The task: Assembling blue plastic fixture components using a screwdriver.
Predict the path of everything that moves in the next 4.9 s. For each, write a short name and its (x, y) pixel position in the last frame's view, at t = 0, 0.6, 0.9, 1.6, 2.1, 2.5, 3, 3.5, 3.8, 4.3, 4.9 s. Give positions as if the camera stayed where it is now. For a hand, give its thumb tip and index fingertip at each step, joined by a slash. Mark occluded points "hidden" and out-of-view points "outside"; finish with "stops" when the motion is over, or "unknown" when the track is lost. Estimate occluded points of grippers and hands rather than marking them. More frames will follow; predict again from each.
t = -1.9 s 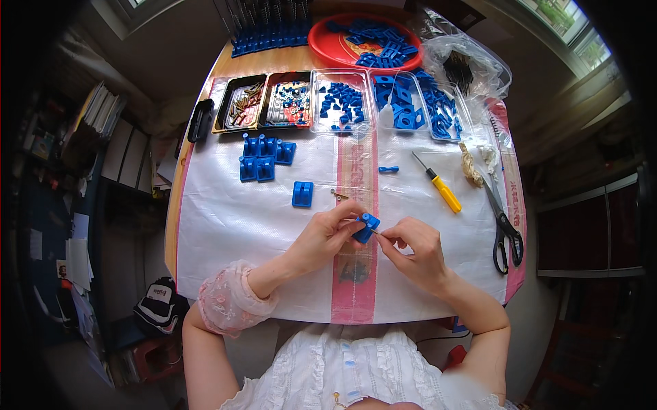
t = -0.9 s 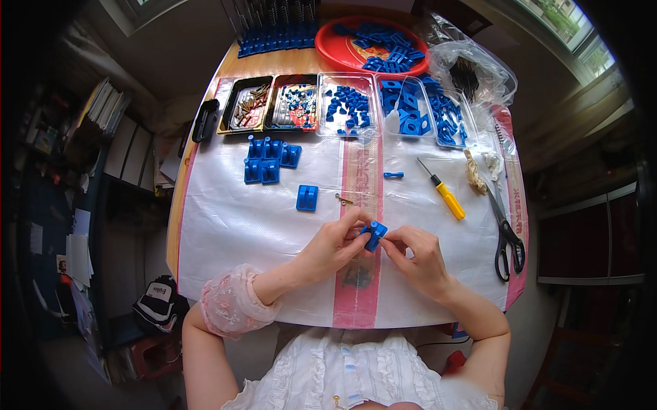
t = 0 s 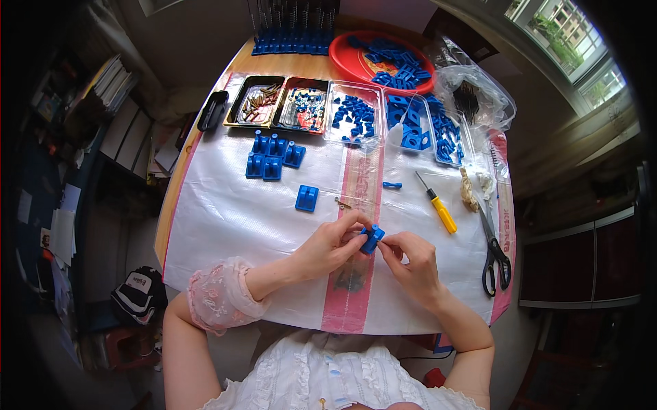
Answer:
blue plastic fixture with peg: (373, 240) (373, 240) (373, 241) (373, 241) (375, 240) (370, 231) (372, 235) (373, 252) (372, 272) stops
small brass screw: hidden hidden hidden hidden hidden (383, 239) (388, 241) (391, 239) (375, 250) stops
left hand: (364, 238)/(371, 230) (367, 239)/(372, 231) (368, 239)/(372, 232) (366, 241)/(371, 231) (368, 239)/(373, 232) (364, 232)/(369, 223) (366, 229)/(371, 221) (369, 243)/(379, 239) (374, 259)/(384, 260) stops
right hand: (382, 246)/(386, 243) (382, 246)/(386, 243) (382, 247)/(386, 244) (381, 247)/(387, 244) (383, 246)/(388, 246) (387, 243)/(393, 244) (392, 245)/(398, 245) (395, 243)/(399, 239) (382, 254)/(382, 250) stops

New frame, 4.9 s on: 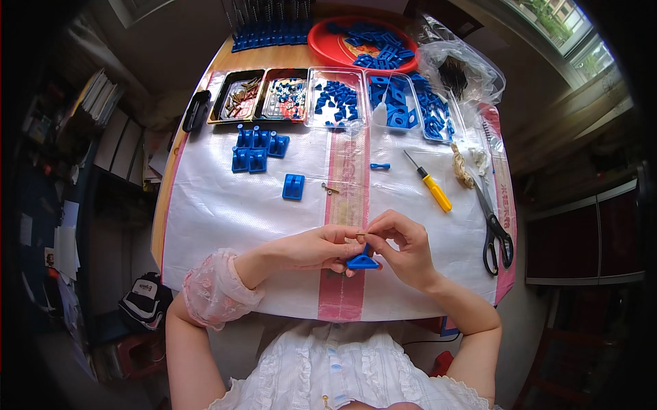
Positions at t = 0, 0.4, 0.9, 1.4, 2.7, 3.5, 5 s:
blue plastic fixture with peg: (362, 261) (362, 262) (362, 262) (362, 262) (357, 224) (363, 245) (359, 239)
left hand: (363, 242)/(376, 248) (363, 245)/(376, 248) (361, 246)/(377, 242) (362, 247)/(376, 243) (351, 212)/(357, 210) (361, 240)/(366, 237) (342, 208)/(349, 203)
right hand: (367, 239)/(369, 234) (366, 239)/(369, 234) (367, 240)/(369, 236) (366, 241)/(367, 236) (373, 234)/(380, 233) (361, 252)/(368, 233) (360, 252)/(367, 235)

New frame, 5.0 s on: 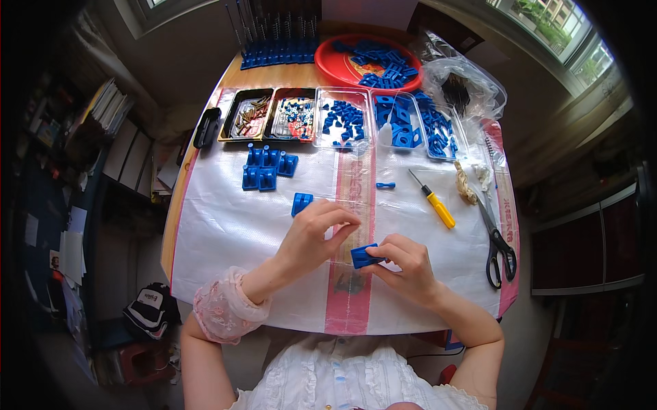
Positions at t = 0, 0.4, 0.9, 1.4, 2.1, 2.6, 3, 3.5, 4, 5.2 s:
blue plastic fixture with peg: (365, 256) (368, 256) (375, 251) (374, 246) (376, 239) (375, 237) (370, 224) (352, 202) (344, 195) (347, 198)
yellow-handled screwdriver: (434, 201) (434, 201) (434, 201) (434, 201) (434, 201) (434, 201) (434, 201) (434, 198) (401, 224) (393, 232)
left hand: (349, 227)/(356, 221) (360, 247)/(367, 244) (361, 249)/(373, 239) (362, 244)/(373, 236) (363, 239)/(373, 228) (362, 238)/(372, 227) (356, 227)/(363, 214) (338, 206)/(343, 193) (331, 199)/(335, 187) (336, 203)/(339, 189)
right hand: (366, 268)/(373, 252) (367, 267)/(374, 252) (371, 261)/(380, 246) (371, 257)/(381, 236) (376, 249)/(384, 227) (375, 250)/(382, 224) (386, 238)/(394, 221) (436, 208)/(443, 192) (400, 231)/(405, 215) (390, 239)/(405, 232)

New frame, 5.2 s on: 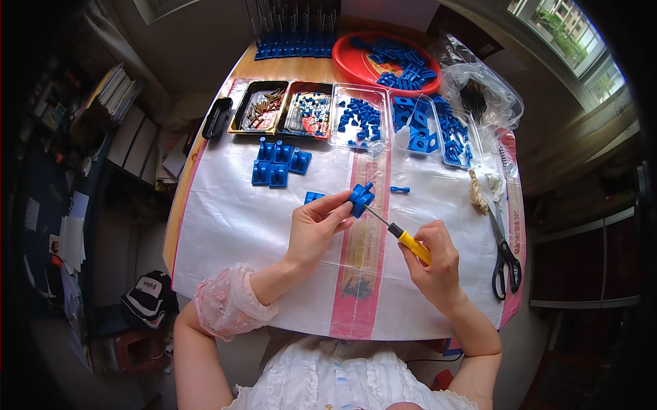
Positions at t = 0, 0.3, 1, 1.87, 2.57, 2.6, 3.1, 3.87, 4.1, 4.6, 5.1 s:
yellow-handled screwdriver: (406, 239) (406, 237) (404, 233) (403, 232) (399, 229) (398, 229) (396, 230) (397, 230) (397, 227) (397, 229) (398, 234)
right hand: (402, 245)/(417, 239) (401, 244)/(411, 235) (403, 239)/(409, 230) (401, 241)/(409, 231) (402, 241)/(411, 226) (402, 241)/(412, 225) (403, 241)/(409, 237) (403, 242)/(409, 234) (401, 240)/(409, 222) (401, 245)/(408, 236) (396, 249)/(409, 233)

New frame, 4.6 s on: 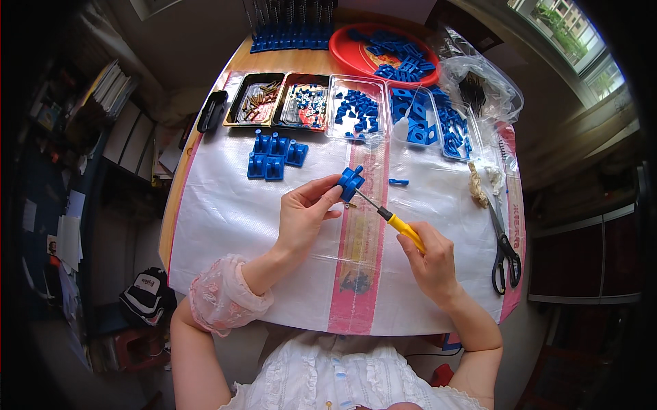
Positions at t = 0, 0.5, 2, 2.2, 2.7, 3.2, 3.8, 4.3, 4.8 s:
blue plastic fixture with peg: (350, 183) (353, 186) (352, 186) (355, 189) (355, 190) (359, 194) stops
left hand: (339, 189)/(340, 176) (342, 191)/(344, 178) (344, 193)/(344, 181) (345, 196)/(346, 183) (346, 197)/(349, 177) (349, 201)/(352, 182) (350, 201)/(353, 184) (350, 201)/(352, 183) (354, 205)/(353, 176)
right hand: (400, 239)/(407, 230) (395, 243)/(409, 226) (400, 235)/(414, 231) (404, 233)/(414, 231) (399, 235)/(412, 227) (402, 234)/(412, 223) (403, 232)/(408, 229) (403, 231)/(411, 229) (407, 226)/(413, 222)

